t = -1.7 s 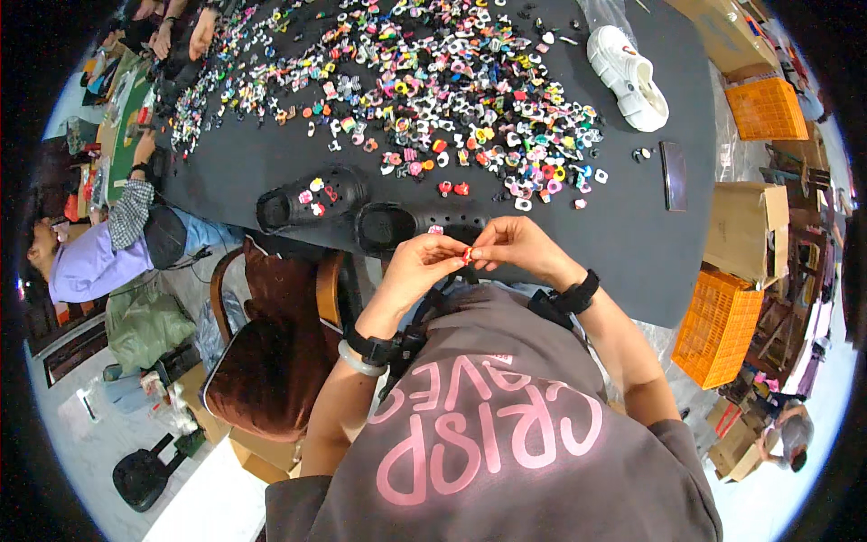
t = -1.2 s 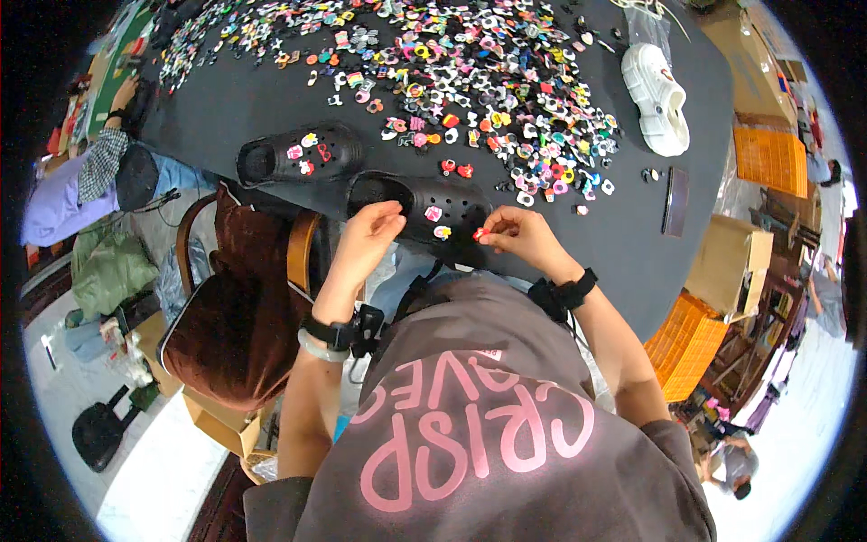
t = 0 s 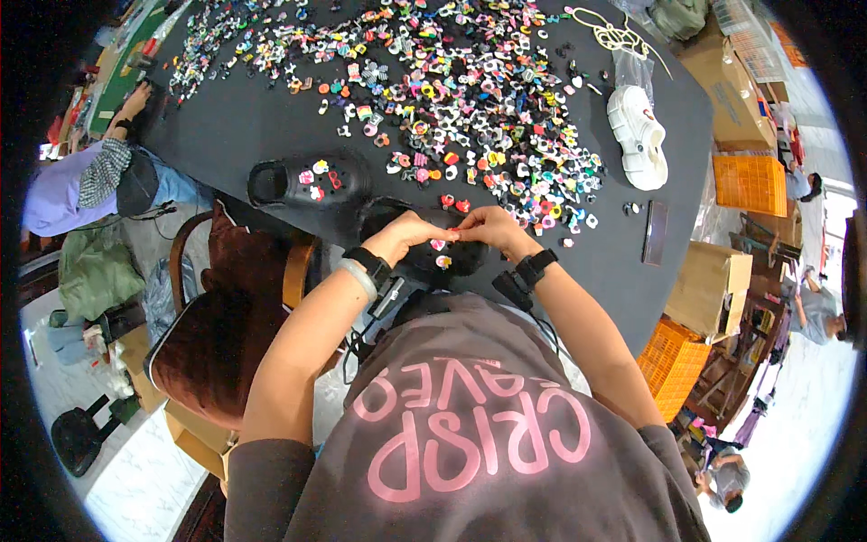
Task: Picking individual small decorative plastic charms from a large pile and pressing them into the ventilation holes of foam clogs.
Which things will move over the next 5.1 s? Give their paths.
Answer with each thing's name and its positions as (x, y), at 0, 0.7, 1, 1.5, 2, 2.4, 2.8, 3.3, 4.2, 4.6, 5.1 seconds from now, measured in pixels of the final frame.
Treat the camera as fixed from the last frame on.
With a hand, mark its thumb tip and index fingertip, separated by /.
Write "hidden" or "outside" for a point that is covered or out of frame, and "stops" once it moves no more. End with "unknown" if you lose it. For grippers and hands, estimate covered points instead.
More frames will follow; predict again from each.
black foam clog: (423, 240) (429, 240) (427, 240) (426, 243) (425, 238) (425, 236) (426, 234) (430, 232) (433, 237) (433, 239) (441, 242)
small red charm: (452, 232) (459, 228) (453, 228) (451, 233) (461, 244) (455, 237) (458, 232) (458, 231) (480, 204) stops
left hand: (459, 240)/(454, 231) (455, 235)/(453, 228) (447, 235)/(449, 221) (447, 245)/(447, 234) (446, 245)/(450, 233) (449, 245)/(451, 236) (456, 238)/(457, 231) (454, 237)/(452, 231) (453, 239)/(451, 224) (450, 236)/(451, 227) (445, 223)/(435, 223)
right hand: (459, 236)/(462, 232) (468, 230)/(470, 219) (442, 244)/(453, 214) (458, 240)/(456, 231) (473, 249)/(471, 246) (463, 242)/(464, 238) (463, 241)/(463, 233) (466, 236)/(464, 233) (500, 207)/(500, 204) (531, 274)/(528, 268) (505, 296)/(501, 285)

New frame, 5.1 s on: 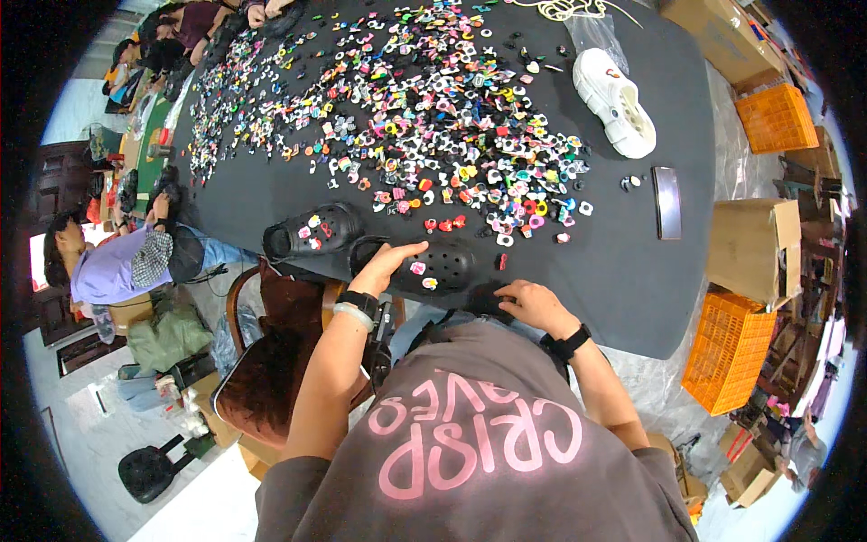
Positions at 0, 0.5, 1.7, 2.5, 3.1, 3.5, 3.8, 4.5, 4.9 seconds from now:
black foam clog: (413, 266) (415, 271) (425, 266) (449, 276) (435, 267) (447, 276) (457, 283) (447, 282) (459, 286)
left hand: (426, 246)/(424, 247) (418, 235)/(423, 243) (229, 191)/(232, 188) (222, 164)/(215, 149) (214, 163)/(210, 156) (246, 148)/(243, 137) (247, 171)/(249, 162) (230, 138)/(225, 128) (228, 133)/(227, 126)
right hand: (505, 304)/(501, 294) (478, 289)/(468, 268) (470, 287)/(462, 260) (480, 286)/(483, 255) (457, 269)/(466, 256) (473, 278)/(480, 254) (482, 291)/(494, 262) (471, 290)/(486, 258) (486, 292)/(498, 266)

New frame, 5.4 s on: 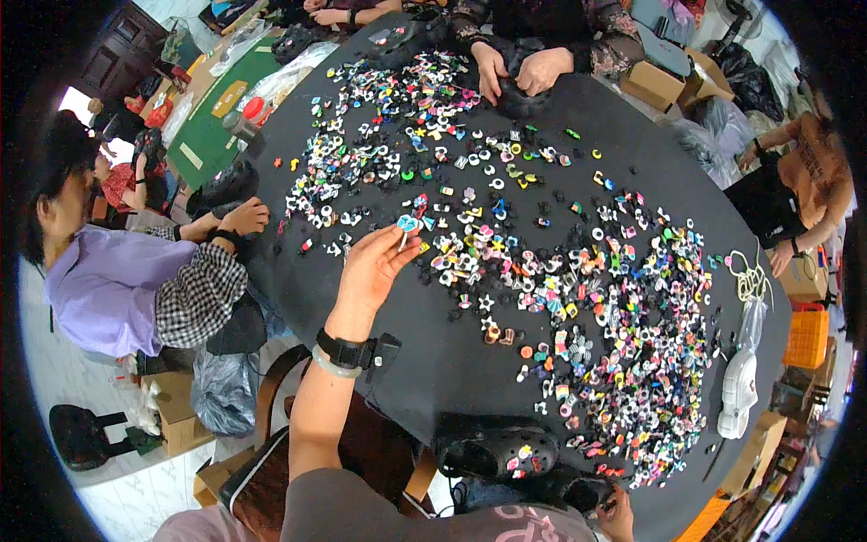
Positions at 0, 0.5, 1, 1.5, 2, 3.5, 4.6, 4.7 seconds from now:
blue and white charm: (408, 224) (432, 310) (438, 327) (434, 293) stops
small dark charm: hidden hidden hidden hidden hidden (421, 216) (398, 246) (400, 246)
left hand: (393, 230)/(404, 226) (411, 298)/(429, 291) (427, 316)/(432, 316) (414, 275)/(415, 263) (411, 200)/(408, 195) (419, 216)/(416, 205) (393, 253)/(393, 243) (394, 256)/(394, 245)
right hand: (601, 510)/(612, 488) (596, 509)/(614, 487) (592, 510)/(609, 493) (593, 512)/(606, 502) (592, 517)/(606, 509) (592, 516)/(609, 493) (592, 514)/(606, 503) (591, 514)/(606, 503)

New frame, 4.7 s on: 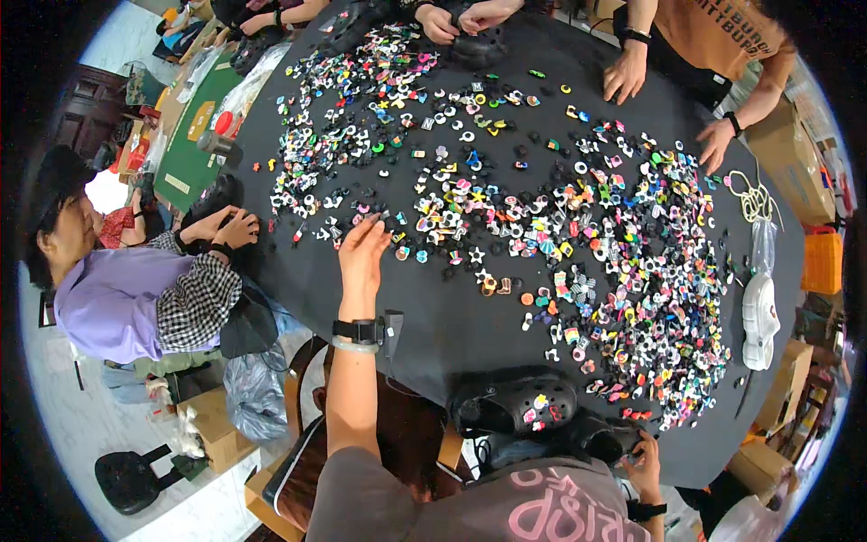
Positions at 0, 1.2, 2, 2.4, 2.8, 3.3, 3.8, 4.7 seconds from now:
left hand: (378, 226)/(377, 216) (433, 270)/(436, 258) (407, 220)/(417, 197) (481, 232)/(500, 212) (421, 261)/(437, 253) (448, 257)/(446, 241) (458, 257)/(478, 229) (551, 296)/(556, 277)

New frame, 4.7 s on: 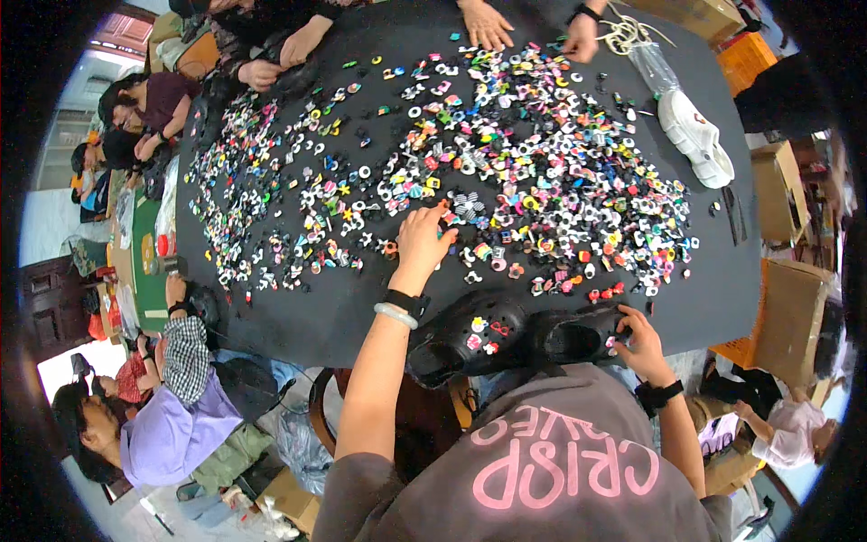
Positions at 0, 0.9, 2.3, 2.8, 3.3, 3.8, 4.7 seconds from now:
black foam clog: (576, 336) (579, 339) (621, 343) stops
red bow charm: (447, 215) (489, 268) (506, 314) hidden hidden hidden hidden
red and white patterned charm: hidden hidden hidden hidden (526, 224) (604, 277) (650, 311)
left hand: (447, 232)/(442, 213) (479, 283)/(468, 263) (509, 320)/(497, 306) (529, 247)/(525, 229) (527, 221)/(520, 216) (595, 293)/(590, 280) (618, 339)/(618, 328)
right hand: (618, 346)/(624, 330) (613, 342)/(618, 326) (768, 464)/(766, 454) (784, 483)/(782, 476) unknown

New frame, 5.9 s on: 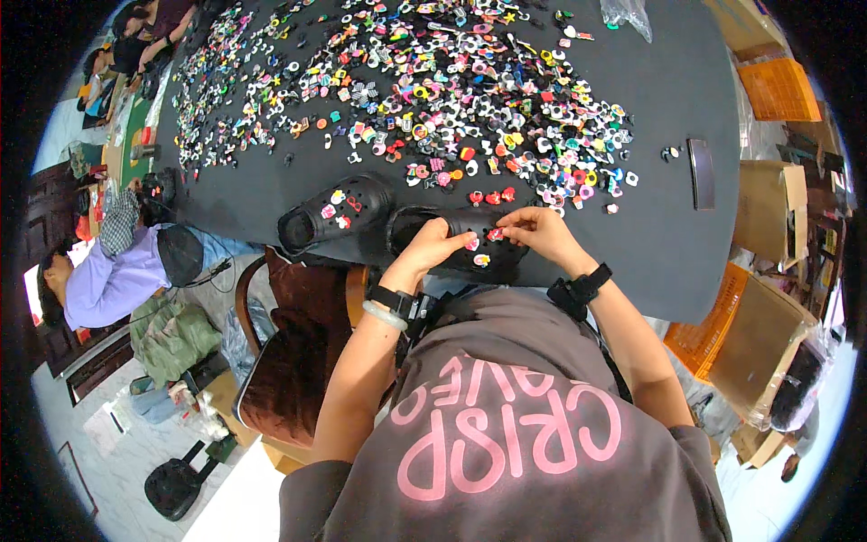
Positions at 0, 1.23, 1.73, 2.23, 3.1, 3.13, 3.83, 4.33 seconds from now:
black foam clog: (457, 243) (441, 246) (442, 271) (436, 269) (432, 245) (432, 244) (452, 264) (446, 266)
red and white patterned charm: (496, 234) (503, 252) (500, 276) (483, 286) hidden hidden (470, 252) (470, 252)
left hand: (475, 239)/(477, 233) (436, 237)/(450, 239) (434, 256)/(437, 278) (441, 264)/(456, 276) (474, 255)/(472, 246) (474, 253)/(473, 244) (470, 255)/(469, 255) (469, 255)/(471, 251)
right hand: (507, 230)/(502, 226) (523, 251)/(524, 243) (519, 272)/(519, 265) (509, 281)/(507, 278) (480, 236)/(480, 219) (480, 236)/(481, 219) (543, 246)/(545, 231) (482, 258)/(486, 240)

